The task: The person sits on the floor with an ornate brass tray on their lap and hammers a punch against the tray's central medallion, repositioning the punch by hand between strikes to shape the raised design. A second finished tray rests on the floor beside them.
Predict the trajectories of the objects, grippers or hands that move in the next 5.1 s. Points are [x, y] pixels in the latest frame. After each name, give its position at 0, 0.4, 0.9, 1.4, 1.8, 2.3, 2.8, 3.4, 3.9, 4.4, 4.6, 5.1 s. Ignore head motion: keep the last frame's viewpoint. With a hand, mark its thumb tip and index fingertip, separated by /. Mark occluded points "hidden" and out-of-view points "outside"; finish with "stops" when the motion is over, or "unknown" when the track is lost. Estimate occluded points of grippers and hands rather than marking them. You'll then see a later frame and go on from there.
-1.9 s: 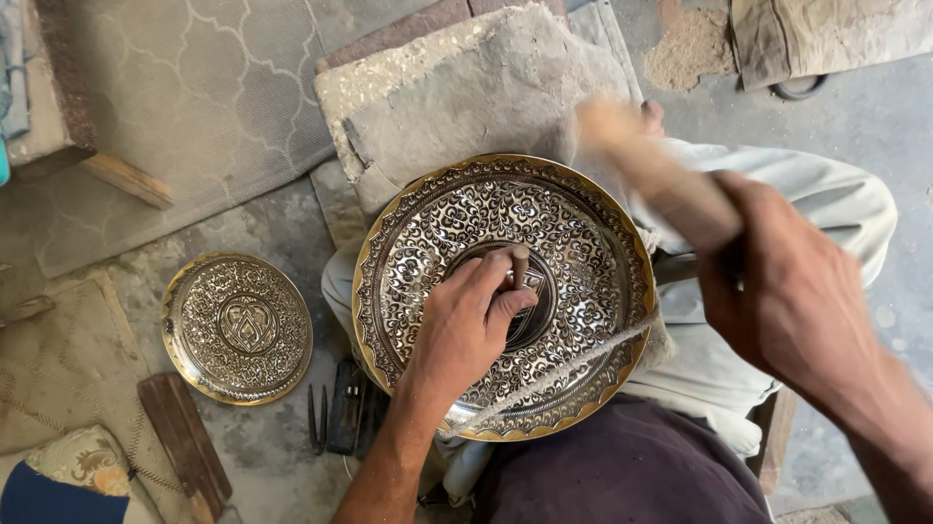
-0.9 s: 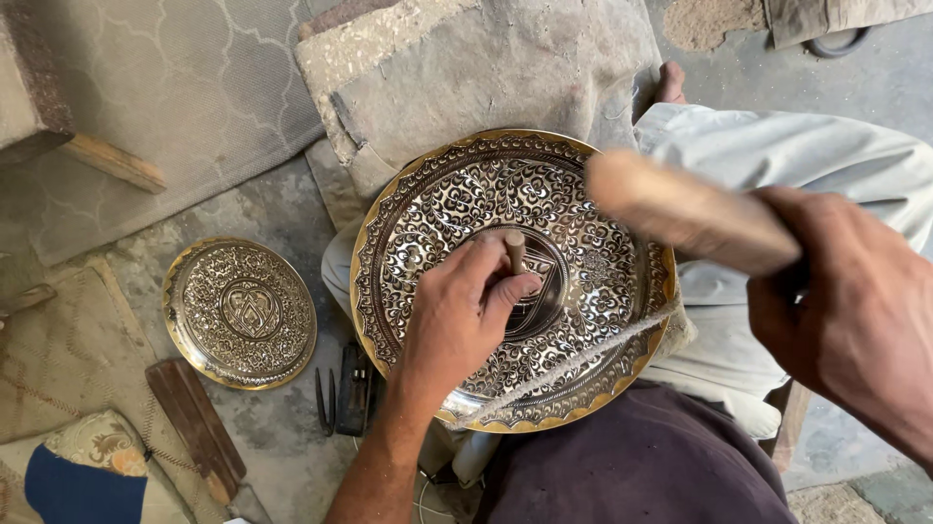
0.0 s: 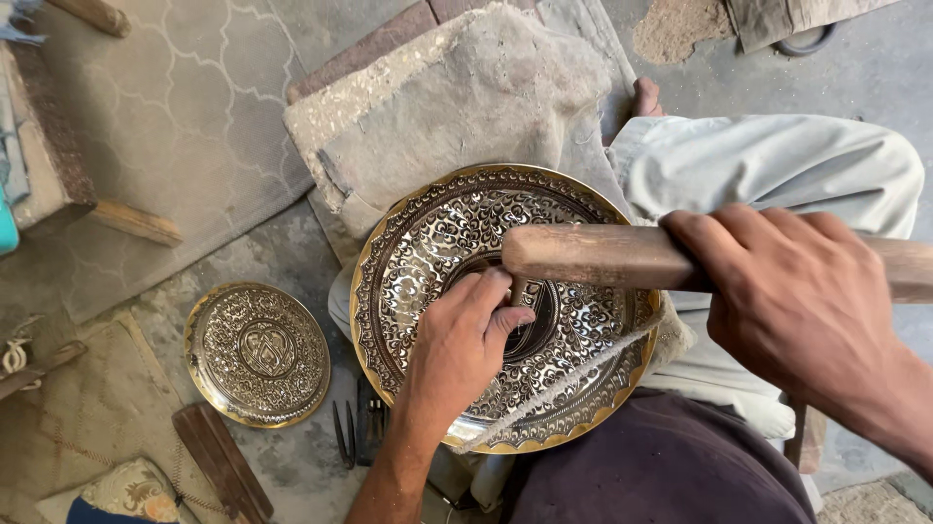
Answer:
wooden mallet stick: [671, 258] [679, 273] [685, 256] [645, 249] [658, 264] [671, 276] [666, 239] [628, 228] [616, 201] [633, 199] [637, 164] [584, 184]
small metal punch: [518, 290] [519, 297] [486, 294] [498, 288] [511, 291] [510, 298] [475, 285] [474, 282] [471, 276] [434, 273] [441, 262] [441, 260]
left hand: [530, 307]/[514, 276] [531, 321]/[516, 287] [503, 312]/[490, 283] [507, 307]/[499, 281] [517, 304]/[509, 278] [521, 317]/[513, 291] [491, 306]/[474, 275] [490, 302]/[474, 277] [484, 297]/[465, 269] [459, 288]/[439, 273] [462, 283]/[442, 259] [464, 275]/[440, 260]
right hand: [724, 270]/[704, 216] [717, 290]/[708, 232] [724, 288]/[719, 225] [693, 268]/[674, 202] [716, 283]/[687, 232] [710, 299]/[694, 241] [693, 267]/[690, 203] [647, 258]/[625, 201] [650, 252]/[651, 190] [674, 235]/[662, 177] [637, 221]/[641, 153] [611, 214]/[581, 145]

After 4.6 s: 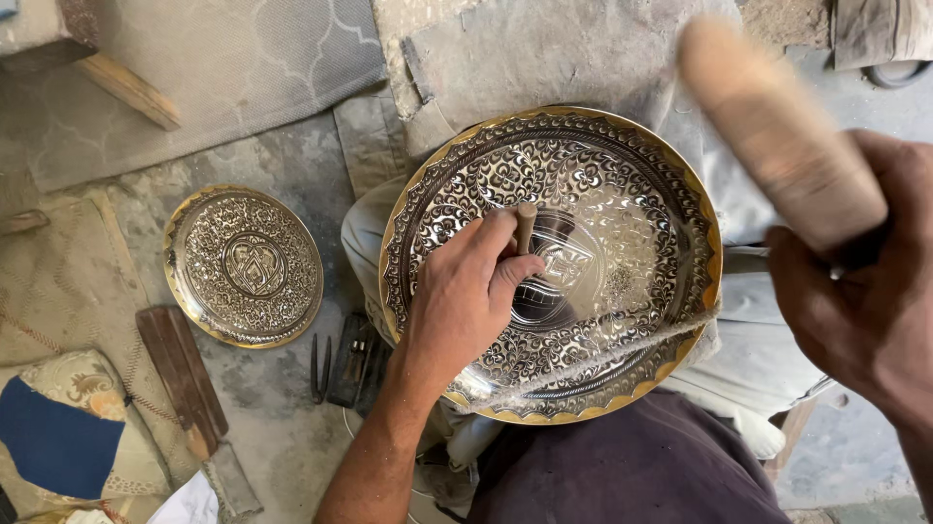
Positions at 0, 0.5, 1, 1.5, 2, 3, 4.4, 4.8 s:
wooden mallet stick: [809, 167] [731, 176] [749, 161] [858, 251] [888, 229] [873, 259] stops
small metal punch: [525, 229] [528, 225] [540, 229] [539, 250] [654, 259] [668, 270] stops
left hand: [544, 257]/[525, 224] [552, 248]/[526, 226] [552, 262]/[533, 222] [567, 278]/[549, 250] [666, 298]/[664, 241] [676, 302]/[668, 258] [685, 289]/[676, 249] [680, 287]/[668, 247]
right hand: [781, 232]/[820, 156] [753, 218]/[744, 130] [795, 220]/[786, 150] [809, 317]/[862, 291] [896, 308]/outside [926, 312]/outside outside outside

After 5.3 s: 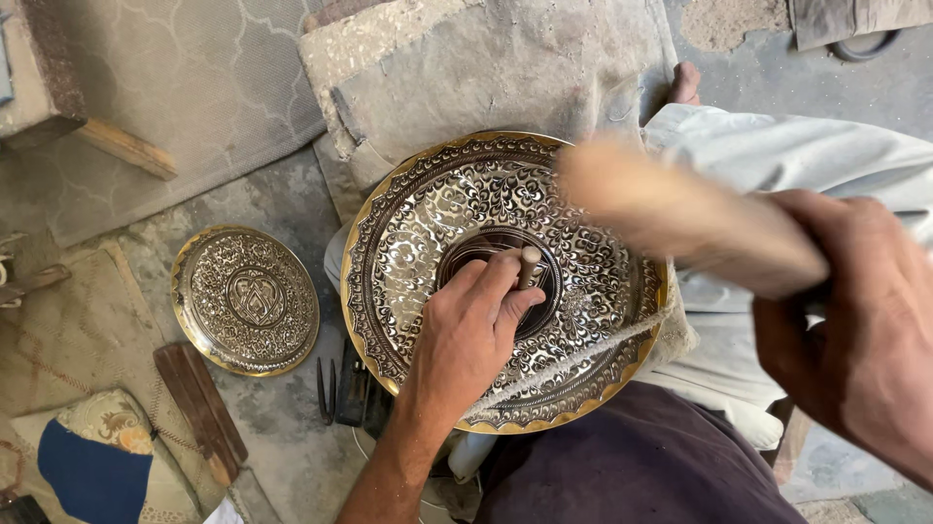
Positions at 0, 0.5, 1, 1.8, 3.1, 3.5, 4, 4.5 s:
wooden mallet stick: [736, 236] [692, 234] [676, 255] [704, 217] [758, 157] [746, 192] [768, 171] [779, 166]
left hand: [541, 293]/[529, 254] [531, 296]/[514, 260] [532, 297]/[518, 262] [530, 292]/[517, 269] [536, 286]/[519, 250] stops
right hand: [793, 282]/[769, 201] [758, 277]/[760, 190] [779, 279]/[736, 200] [772, 258]/[744, 163] [742, 246]/[762, 163] [760, 251]/[725, 172] [733, 247]/[759, 176] [750, 256]/[765, 185]

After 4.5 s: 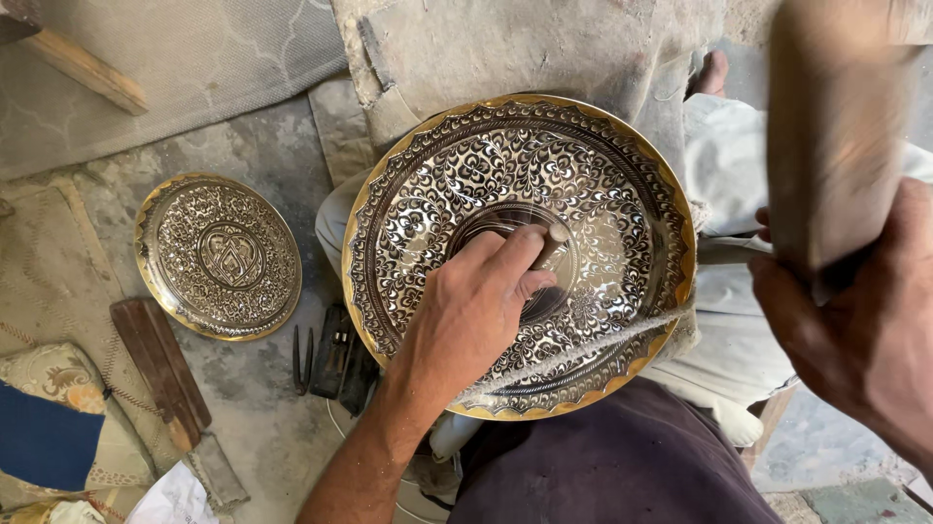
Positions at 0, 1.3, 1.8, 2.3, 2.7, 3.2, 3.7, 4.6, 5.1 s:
wooden mallet stick: [834, 167] [724, 235] [743, 232] [710, 231] [688, 238] [683, 235] [682, 239] [814, 190] [809, 189]
small metal punch: [550, 246] [545, 252] [542, 251] [531, 248] [528, 254] [525, 248] [522, 248] [521, 240] [518, 235]
left hand: [552, 281]/[546, 237] [554, 281]/[541, 243] [549, 281]/[542, 241] [545, 272]/[533, 237] [537, 273]/[528, 237] [534, 264]/[526, 230] [529, 266]/[524, 228] [521, 268]/[515, 234] [520, 266]/[512, 226]
right hand: [786, 258]/[816, 186] [789, 263]/[803, 195] [780, 286]/[789, 210] [760, 258]/[748, 179] [740, 262]/[749, 178] [748, 262]/[743, 189] [746, 254]/[749, 183] [740, 251]/[736, 189] [732, 260]/[710, 207]

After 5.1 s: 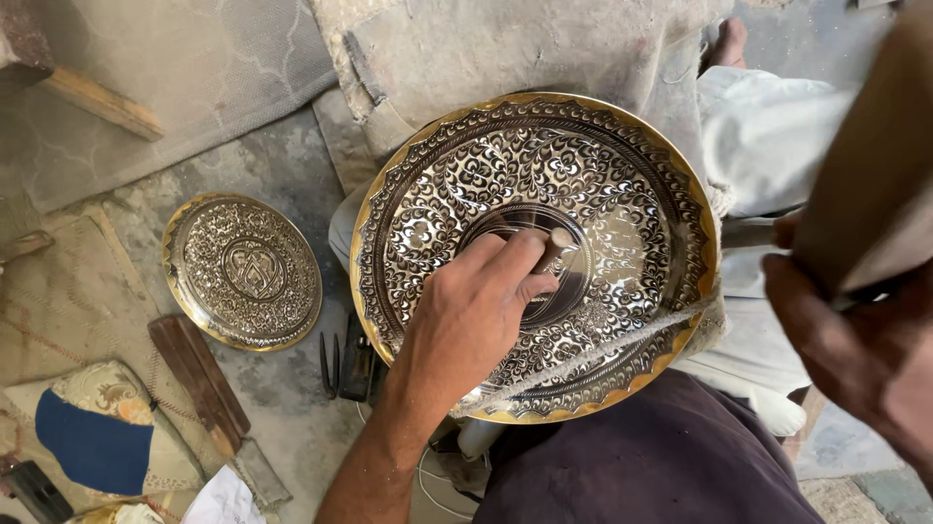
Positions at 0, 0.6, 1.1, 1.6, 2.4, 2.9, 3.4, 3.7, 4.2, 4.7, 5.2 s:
wooden mallet stick: [878, 182] [715, 236] [707, 239] [722, 221] [797, 161] [855, 127] [769, 176] [811, 182] [736, 203] [704, 205] [695, 206]
small metal punch: [553, 250] [544, 256] [537, 260] [538, 242] [528, 237] [532, 238] [526, 241] [522, 248] [520, 249] [513, 253] [508, 254]
left hand: [557, 282]/[546, 242] [547, 277]/[540, 238] [550, 278]/[545, 236] [546, 269]/[533, 233] [540, 261]/[525, 231] [546, 258]/[531, 229] [539, 264]/[526, 231] [536, 272]/[522, 237] [532, 273]/[515, 247] [528, 270]/[510, 236] [521, 267]/[511, 228]
right hand: [788, 261]/[761, 206] [788, 243]/[780, 181] [780, 253]/[789, 174] [815, 253]/[792, 173] [779, 245]/[817, 157] [809, 225]/[848, 136] [787, 228]/[811, 118] [778, 241]/[788, 149] [821, 241]/[773, 166] [784, 211]/[748, 151] [781, 205]/[764, 138]

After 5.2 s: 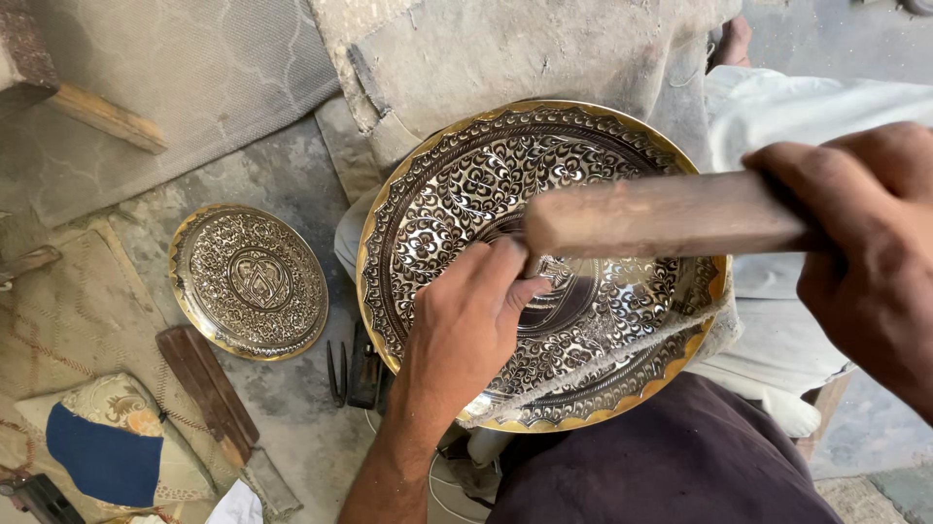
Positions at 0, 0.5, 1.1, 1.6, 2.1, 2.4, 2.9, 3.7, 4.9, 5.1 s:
wooden mallet stick: [722, 214] [725, 208] [800, 301] outside [712, 174] [608, 225] [603, 179] [590, 228] [578, 224] [585, 236]
small metal punch: [532, 266] [532, 256] [544, 300] [508, 296] [523, 271] [518, 270] [515, 270] [516, 279] [506, 272] [508, 275]
left hand: [545, 279]/[534, 241] [543, 281]/[530, 248] [567, 313]/[547, 286] [539, 326]/[517, 296] [547, 305]/[527, 264] [544, 301]/[523, 265] [541, 297]/[519, 269] [538, 289]/[520, 270] [530, 286]/[510, 266] [529, 286]/[504, 271]
right hand: [812, 212]/[794, 145] [798, 238]/[810, 163] [888, 343]/[893, 263] [897, 352]/[916, 315] [706, 310]/[758, 205] [666, 276]/[683, 217] [665, 268]/[678, 186] [679, 254]/[672, 209] [680, 257]/[680, 211] [671, 256]/[682, 214]

